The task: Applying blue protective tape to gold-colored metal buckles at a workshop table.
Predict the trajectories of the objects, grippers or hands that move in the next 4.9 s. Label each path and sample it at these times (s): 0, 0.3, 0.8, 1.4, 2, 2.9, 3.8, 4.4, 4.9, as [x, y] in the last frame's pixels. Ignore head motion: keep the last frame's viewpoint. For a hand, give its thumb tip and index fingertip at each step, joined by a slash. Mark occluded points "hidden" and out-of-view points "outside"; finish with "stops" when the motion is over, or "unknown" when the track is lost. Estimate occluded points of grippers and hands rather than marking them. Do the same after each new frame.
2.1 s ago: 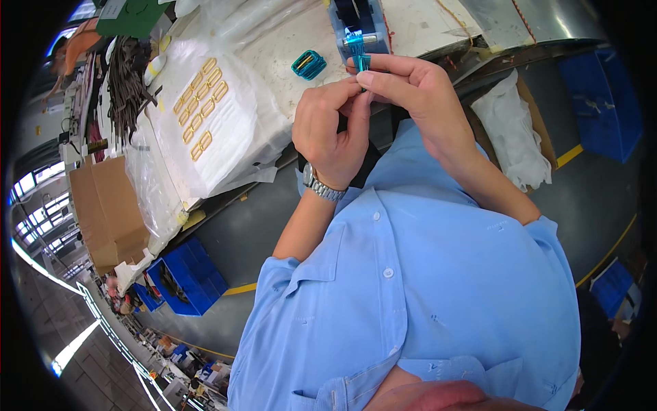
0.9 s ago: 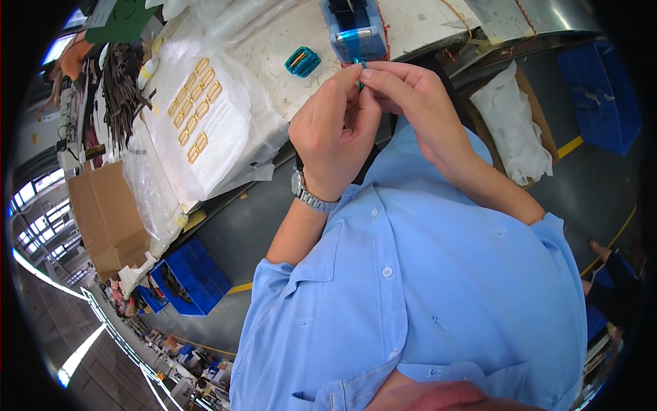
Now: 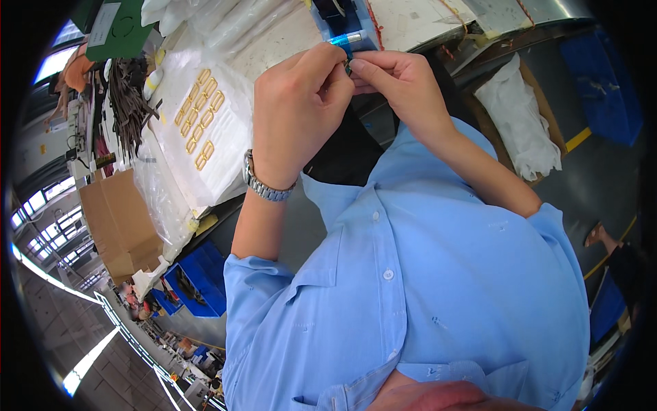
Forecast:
gold metal buckle: [349, 69] [355, 93] [363, 129] [346, 132] [295, 66] [303, 64] stops
gold metal buckle: [207, 151] [207, 151] [207, 151] [207, 151] [207, 151] hidden [241, 97] [353, 128] [359, 128]
left hand: [337, 66]/[340, 61] [360, 77]/[361, 76] [344, 121]/[350, 117] [345, 140]/[342, 113] [305, 73]/[288, 61] [240, 98]/[233, 94] [233, 104]/[243, 95] [348, 130]/[352, 126] [351, 133]/[354, 129]
right hand: [356, 64]/[340, 62] [362, 74]/[350, 72] [371, 110]/[359, 123] [352, 113]/[357, 131] [361, 106]/[350, 114] [407, 65]/[389, 65] [350, 50]/[352, 47] [372, 138]/[363, 136] [375, 141]/[361, 136]

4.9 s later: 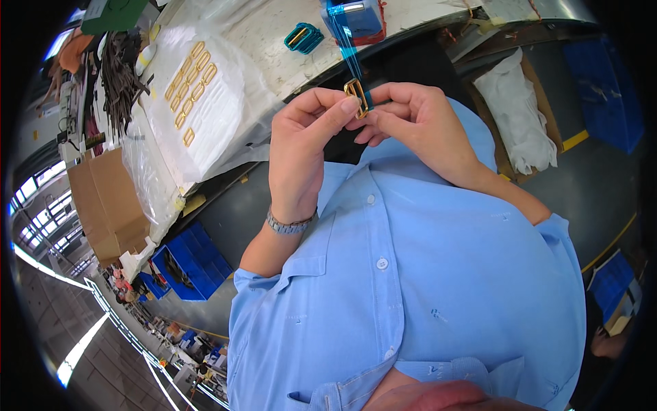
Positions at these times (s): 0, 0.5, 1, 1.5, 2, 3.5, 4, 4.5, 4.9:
gold metal buckle: [356, 99] [359, 94] [362, 90] [356, 88] [355, 78] [345, 47] [340, 46] [342, 49] [345, 42]
left hand: [348, 104]/[351, 101] [356, 98]/[358, 98] [357, 91]/[360, 79] [342, 80]/[356, 84] [347, 63]/[361, 74] [335, 34]/[336, 54] [328, 33]/[319, 62] [335, 36]/[323, 59] [334, 35]/[322, 45]
right hand: [373, 115]/[358, 109] [363, 113]/[356, 106] [368, 107]/[355, 102] [366, 106]/[358, 62] [360, 99]/[350, 55] [346, 69]/[341, 49] [336, 69]/[330, 43] [335, 67]/[329, 44] [338, 59]/[334, 39]

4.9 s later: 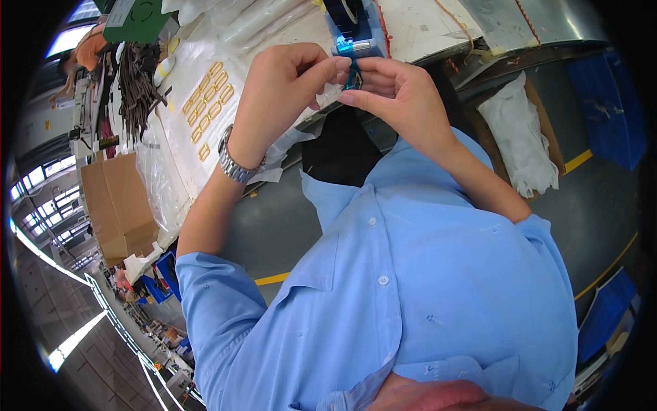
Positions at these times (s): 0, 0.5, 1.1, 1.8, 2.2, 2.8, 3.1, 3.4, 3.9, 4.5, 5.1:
gold metal buckle: [352, 78] [353, 85] [358, 111] [350, 121] [309, 66] stops
gold metal buckle: [203, 152] [203, 152] [203, 152] [203, 152] [203, 152] [202, 151] [202, 150] [200, 151] [262, 112] [354, 93] [357, 91]
left hand: [342, 69]/[332, 77] [362, 99]/[354, 90] [347, 112]/[355, 109] [343, 134]/[340, 111] [310, 75]/[296, 62] [210, 117]/[207, 118] [206, 155]/[205, 153] [203, 156]/[201, 153] [253, 115]/[261, 108] [342, 91]/[351, 85] [343, 86]/[353, 86]
right hand: [345, 94]/[342, 72] [355, 81]/[349, 80] [370, 106]/[361, 98] [352, 105]/[348, 115] [357, 105]/[347, 104] [416, 44]/[402, 40] [371, 29]/[367, 40] [348, 40]/[358, 42] [370, 78]/[369, 82] [374, 104]/[374, 112] [374, 104]/[370, 112]

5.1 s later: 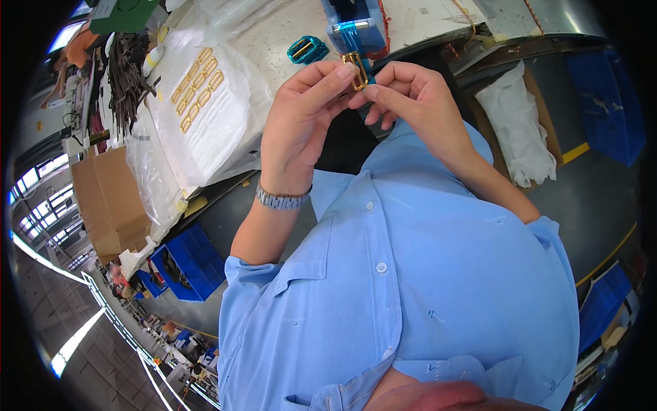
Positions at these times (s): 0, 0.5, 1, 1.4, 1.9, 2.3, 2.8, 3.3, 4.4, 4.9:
gold metal buckle: [355, 72] [354, 69] [350, 60] [349, 52] [349, 56] [356, 72] [350, 53] [352, 73] [350, 58] [364, 87]
left hand: [340, 68]/[351, 68] [335, 62]/[350, 64] [336, 48]/[349, 56] [341, 61]/[355, 63] [352, 67]/[351, 59] [354, 85]/[355, 78] [351, 56]/[354, 65] [346, 67]/[346, 86] [353, 83]/[346, 66] [365, 90]/[364, 84]
right hand: [372, 87]/[368, 95] [376, 96]/[374, 76] [353, 89]/[344, 47] [354, 72]/[346, 48] [351, 70]/[345, 59] [358, 90]/[352, 84] [356, 68]/[345, 53] [352, 87]/[339, 82] [350, 62]/[345, 53] [366, 72]/[358, 89]

